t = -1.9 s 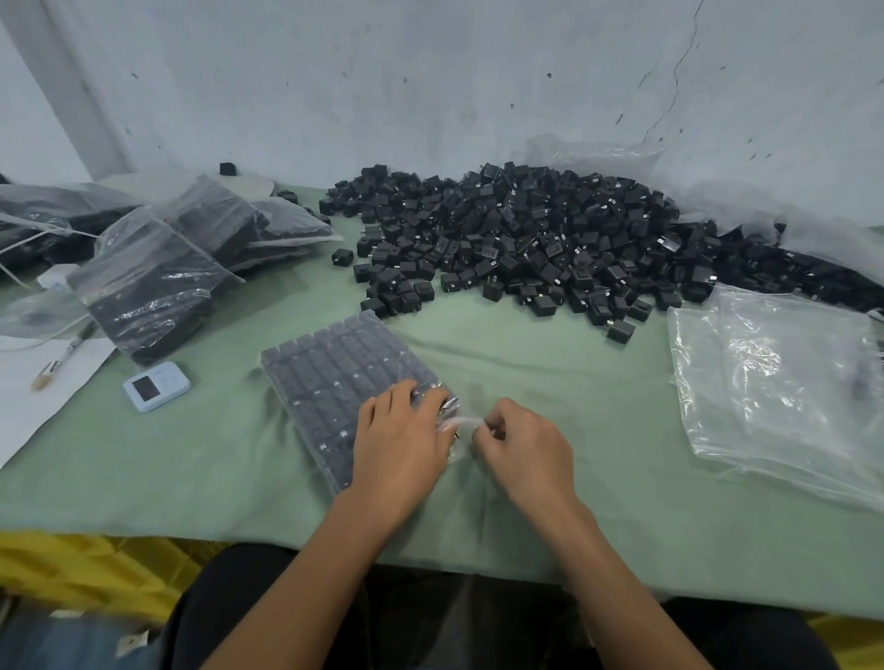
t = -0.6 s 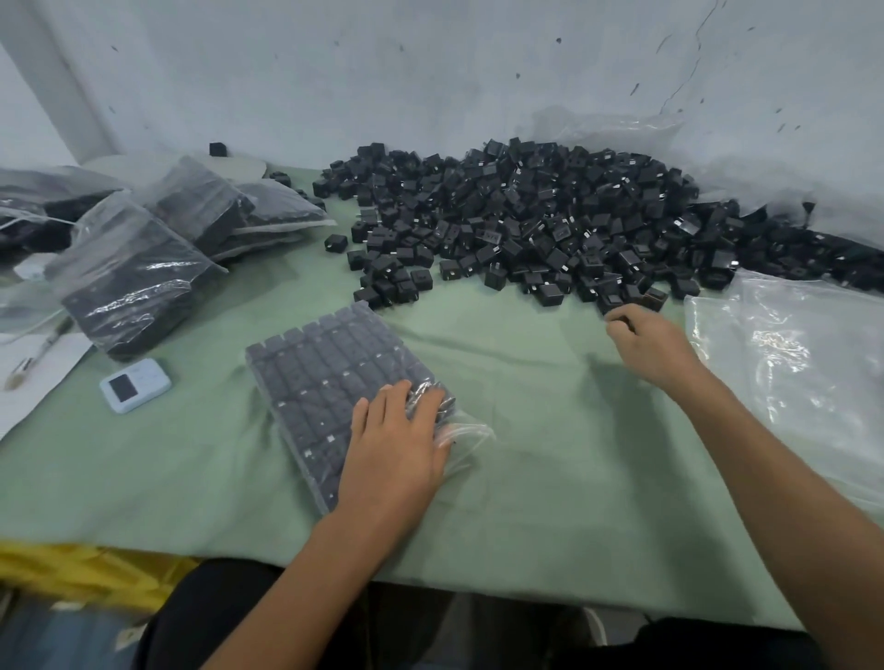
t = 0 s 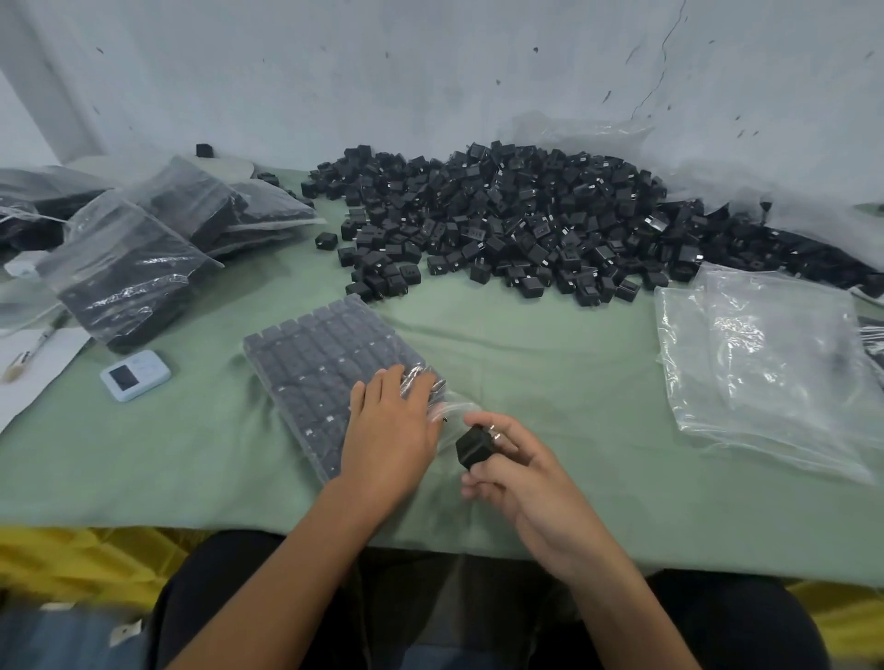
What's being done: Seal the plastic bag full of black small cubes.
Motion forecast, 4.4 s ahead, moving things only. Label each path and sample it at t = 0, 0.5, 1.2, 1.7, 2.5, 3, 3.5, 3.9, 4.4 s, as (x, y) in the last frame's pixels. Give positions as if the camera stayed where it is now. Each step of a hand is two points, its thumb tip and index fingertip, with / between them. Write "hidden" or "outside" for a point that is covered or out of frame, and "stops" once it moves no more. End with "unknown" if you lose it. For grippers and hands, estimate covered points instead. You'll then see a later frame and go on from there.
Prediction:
small black cube: (475, 446) (465, 431) (459, 419) (457, 412) (448, 438) (453, 447) (462, 418) stops
right hand: (469, 480)/(459, 426) (456, 436)/(459, 405) (450, 437)/(472, 420) (453, 400)/(466, 404) (457, 432)/(469, 419) (450, 464)/(460, 425) (459, 427)/(468, 391) (463, 427)/(466, 411) (460, 431)/(470, 417)

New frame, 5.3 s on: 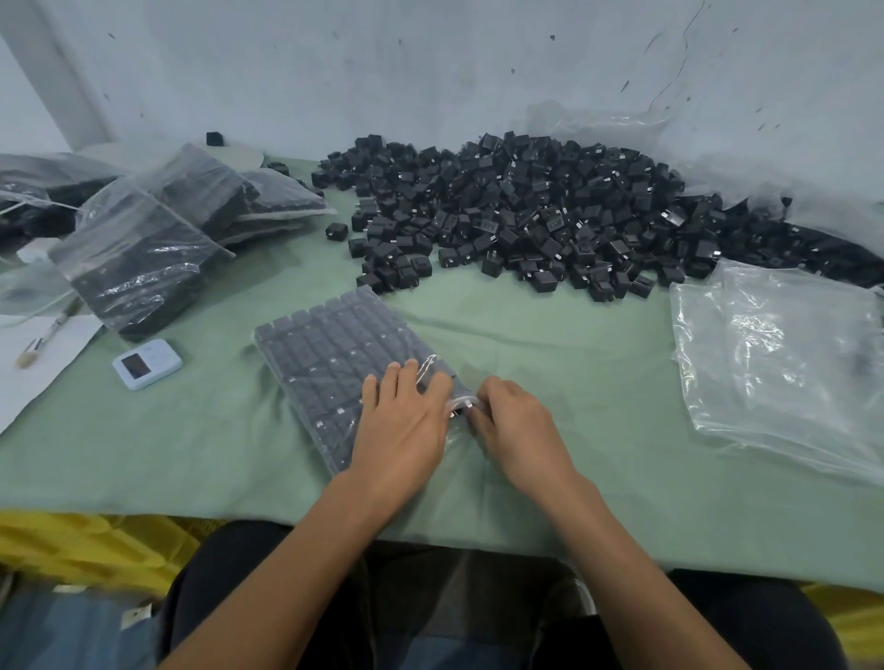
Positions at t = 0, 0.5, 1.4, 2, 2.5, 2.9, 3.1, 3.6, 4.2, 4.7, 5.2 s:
clear zip bag packed with black cubes: (354, 378) (358, 382) (364, 386) (364, 380) (371, 377) (373, 374) (370, 371) (372, 369) (371, 374) (368, 374) (365, 369)
small black cube: (543, 282) (543, 282) (543, 282) (543, 282) (543, 282) (543, 282) (554, 266) (455, 482) hidden hidden hidden
left hand: (443, 397)/(433, 386) (470, 408)/(450, 393) (466, 427)/(452, 400) (434, 442)/(410, 394) (399, 460)/(395, 457) (415, 447)/(417, 442) (417, 448)/(421, 438) (429, 427)/(420, 436) (424, 418)/(426, 424) (441, 424)/(434, 426) (435, 423)/(433, 419)
right hand: (470, 407)/(486, 411) (478, 416)/(491, 419) (485, 423)/(492, 435) (484, 428)/(488, 434) (486, 442)/(479, 417) (529, 297)/(537, 273) (541, 288)/(544, 285) (456, 514)/(441, 468) (421, 435)/(425, 416) (374, 485)/(385, 439) (380, 448)/(379, 387)

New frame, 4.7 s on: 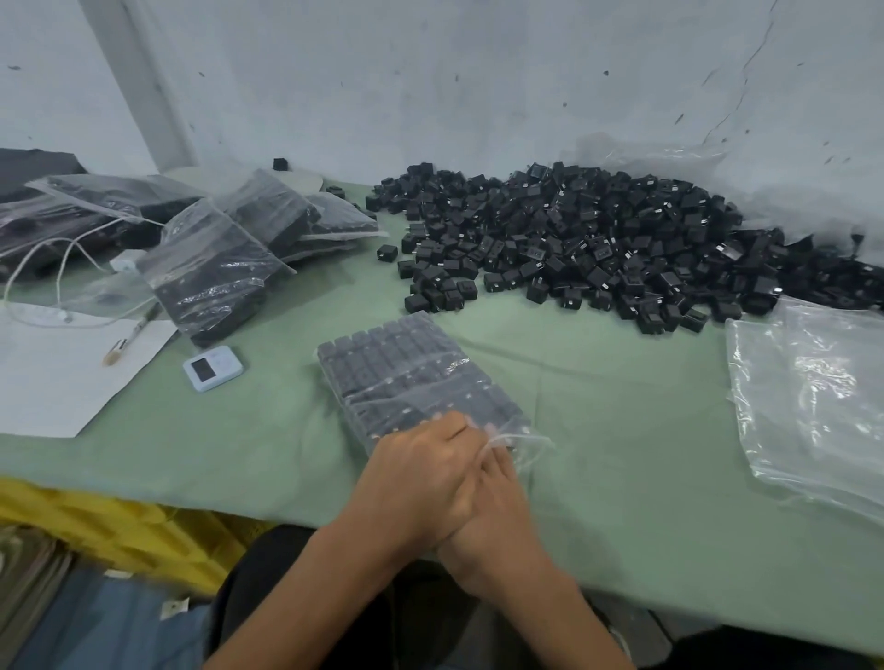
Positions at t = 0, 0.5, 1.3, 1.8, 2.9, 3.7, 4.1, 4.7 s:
clear zip bag packed with black cubes: (418, 392) (415, 387) (411, 393) (413, 413) (415, 456) stops
left hand: (487, 448)/(479, 449) (481, 446)/(477, 442) (478, 447)/(476, 442) (394, 507)/(398, 558) (394, 588)/(407, 620) (394, 582)/(409, 603) (389, 579)/(400, 608) (367, 599)/(381, 611)
right hand: (416, 502)/(427, 457) (424, 466)/(424, 406) (417, 467)/(415, 387) (497, 501)/(482, 450) (401, 590)/(399, 610) (420, 577)/(417, 586) (425, 569)/(427, 584) (373, 604)/(368, 622)

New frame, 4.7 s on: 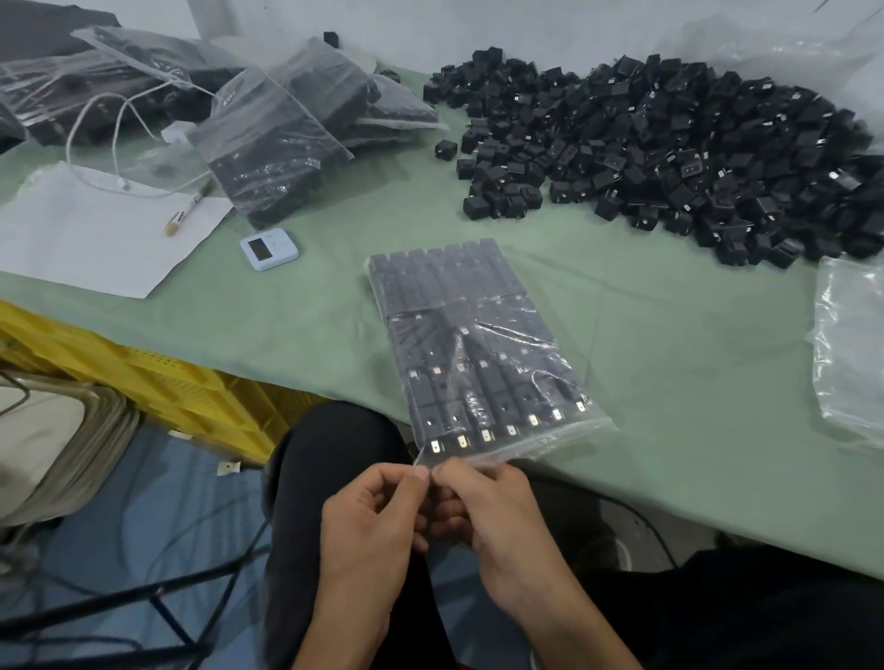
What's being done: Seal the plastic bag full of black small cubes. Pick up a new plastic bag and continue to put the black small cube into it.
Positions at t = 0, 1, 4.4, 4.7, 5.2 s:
clear zip bag packed with black cubes: (475, 352) (470, 371) (266, 61) stops
clear plastic zip bag: (851, 349) (851, 349) outside (714, 365) (459, 355)
left hand: (421, 471)/(436, 481) (392, 492)/(395, 511) (497, 339)/(494, 311) (669, 379)/(671, 417) (442, 365)/(454, 364)
right hand: (428, 475)/(424, 488) (542, 467)/(542, 477) (875, 372)/(865, 375) (664, 398)/(647, 405) (548, 400)/(536, 412)

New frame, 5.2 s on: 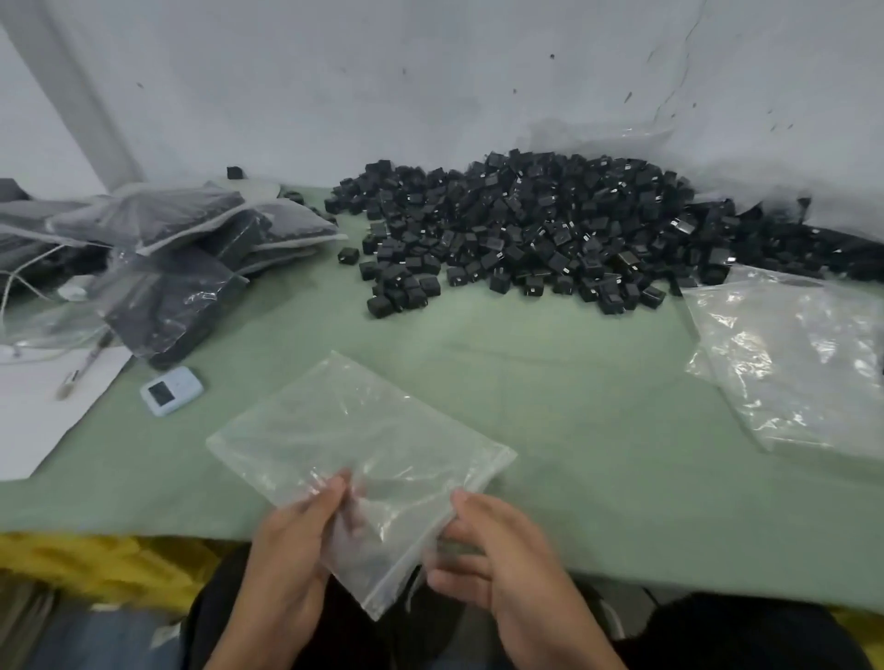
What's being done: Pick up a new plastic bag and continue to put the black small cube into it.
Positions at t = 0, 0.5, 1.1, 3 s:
clear plastic zip bag: (365, 467) (337, 420) (330, 397) hidden
left hand: (348, 482)/(363, 476) (417, 492)/(401, 442) (364, 431)/(372, 422) unknown
right hand: (448, 498)/(440, 513) (391, 437)/(407, 459) (408, 435)/(392, 441) unknown

